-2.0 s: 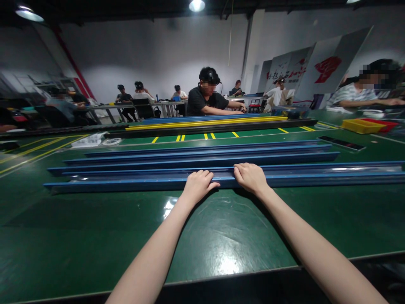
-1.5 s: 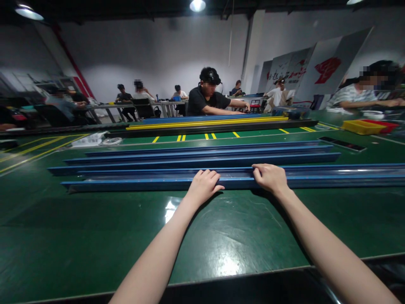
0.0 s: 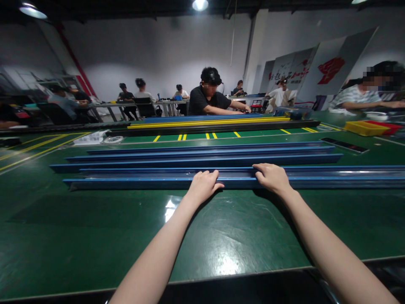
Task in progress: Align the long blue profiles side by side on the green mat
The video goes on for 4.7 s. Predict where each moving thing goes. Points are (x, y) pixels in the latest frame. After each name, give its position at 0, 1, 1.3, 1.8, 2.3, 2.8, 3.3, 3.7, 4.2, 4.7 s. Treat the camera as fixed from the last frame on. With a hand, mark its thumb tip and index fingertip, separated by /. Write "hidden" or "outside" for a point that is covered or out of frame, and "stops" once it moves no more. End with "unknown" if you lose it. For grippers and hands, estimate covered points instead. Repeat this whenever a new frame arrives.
long blue channel profile: (249, 179) (249, 179) (249, 179) (249, 179) (249, 179) (251, 179) (267, 179) (268, 179) (265, 179) (281, 179)
right hand: (257, 171)/(252, 167) (250, 170)/(249, 167) (238, 182)/(242, 181) (238, 183)/(238, 179) (233, 173)/(234, 168) (239, 170)/(236, 168) (258, 169)/(255, 167) (239, 170)/(240, 169) (242, 170)/(241, 169) (254, 170)/(252, 169)

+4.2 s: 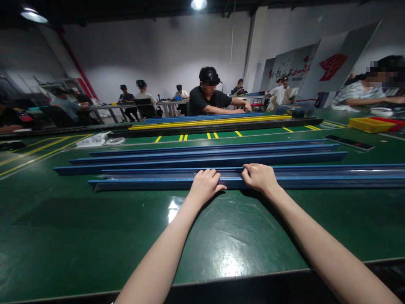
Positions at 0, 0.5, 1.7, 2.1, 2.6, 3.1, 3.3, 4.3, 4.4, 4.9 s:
long blue channel profile: (269, 178) (286, 178) stops
right hand: (245, 169)/(244, 169) (257, 170)/(255, 168) stops

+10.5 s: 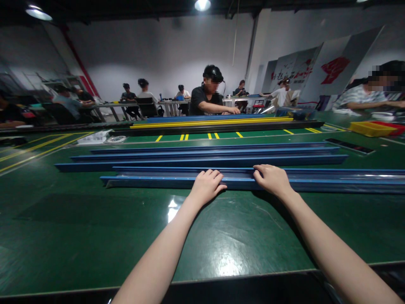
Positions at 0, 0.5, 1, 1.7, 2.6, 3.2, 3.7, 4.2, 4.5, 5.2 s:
long blue channel profile: (285, 181) (286, 181) (288, 181) (289, 183) (295, 185) (282, 184) (280, 184) (281, 186) (277, 186) (276, 186)
left hand: (227, 187)/(222, 178) (227, 187)/(221, 180) (226, 188)/(218, 180) (230, 190)/(220, 182) (215, 192)/(211, 186) (205, 193)/(198, 185) (201, 193)/(195, 187) (206, 197)/(201, 188) (190, 192)/(184, 185) (182, 191)/(175, 185)
right hand: (256, 171)/(254, 170) (251, 170)/(249, 168) (233, 183)/(238, 184) (237, 184)/(241, 187) (239, 187)/(248, 189) (224, 187)/(229, 187) (229, 187)/(234, 188) (232, 191)/(238, 190) (213, 193)/(220, 189) (201, 190)/(206, 189)

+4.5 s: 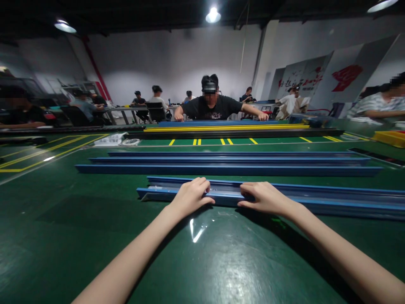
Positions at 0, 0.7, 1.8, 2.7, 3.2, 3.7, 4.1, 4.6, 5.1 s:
long blue channel profile: (320, 201) (319, 202) (321, 203) (318, 206) (312, 204) (312, 205) (313, 206) (310, 204) (309, 205)
left hand: (214, 202)/(207, 193) (205, 199)/(197, 193) (210, 202)/(199, 196) (184, 201)/(179, 195) (179, 199)/(172, 194) (179, 199)/(172, 195) (180, 198)/(171, 196) (180, 198)/(169, 201) (179, 196)/(168, 198)
right hand: (240, 204)/(245, 200) (226, 200)/(231, 198) (220, 201)/(226, 200) (221, 202)/(229, 202) (222, 203)/(226, 203) (221, 203)/(226, 203) (221, 203)/(224, 203) (222, 206)/(218, 201) (218, 208)/(211, 199)

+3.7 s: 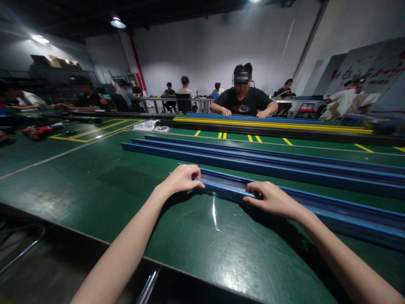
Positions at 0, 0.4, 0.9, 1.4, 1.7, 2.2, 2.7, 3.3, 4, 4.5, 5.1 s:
long blue channel profile: (371, 225) (371, 225) (367, 223) (366, 224) (364, 224) (360, 222) (383, 226) outside (355, 203) (318, 193) (296, 187)
left hand: (204, 185)/(197, 181) (204, 185)/(196, 182) (205, 185)/(193, 185) (204, 183)/(192, 183) (202, 177)/(189, 183) (198, 174)/(189, 182) (204, 171)/(198, 178) (267, 207)/(257, 198) (222, 180)/(218, 179) (198, 170)/(193, 170) (243, 180)/(240, 177)
right hand: (245, 198)/(250, 200) (245, 199)/(247, 199) (246, 201)/(241, 196) (241, 203)/(234, 193) (230, 198)/(225, 192) (209, 189)/(207, 187) (241, 196)/(237, 195) (293, 210)/(300, 215) (240, 185)/(247, 186) (271, 187)/(276, 187) (253, 180)/(258, 180)

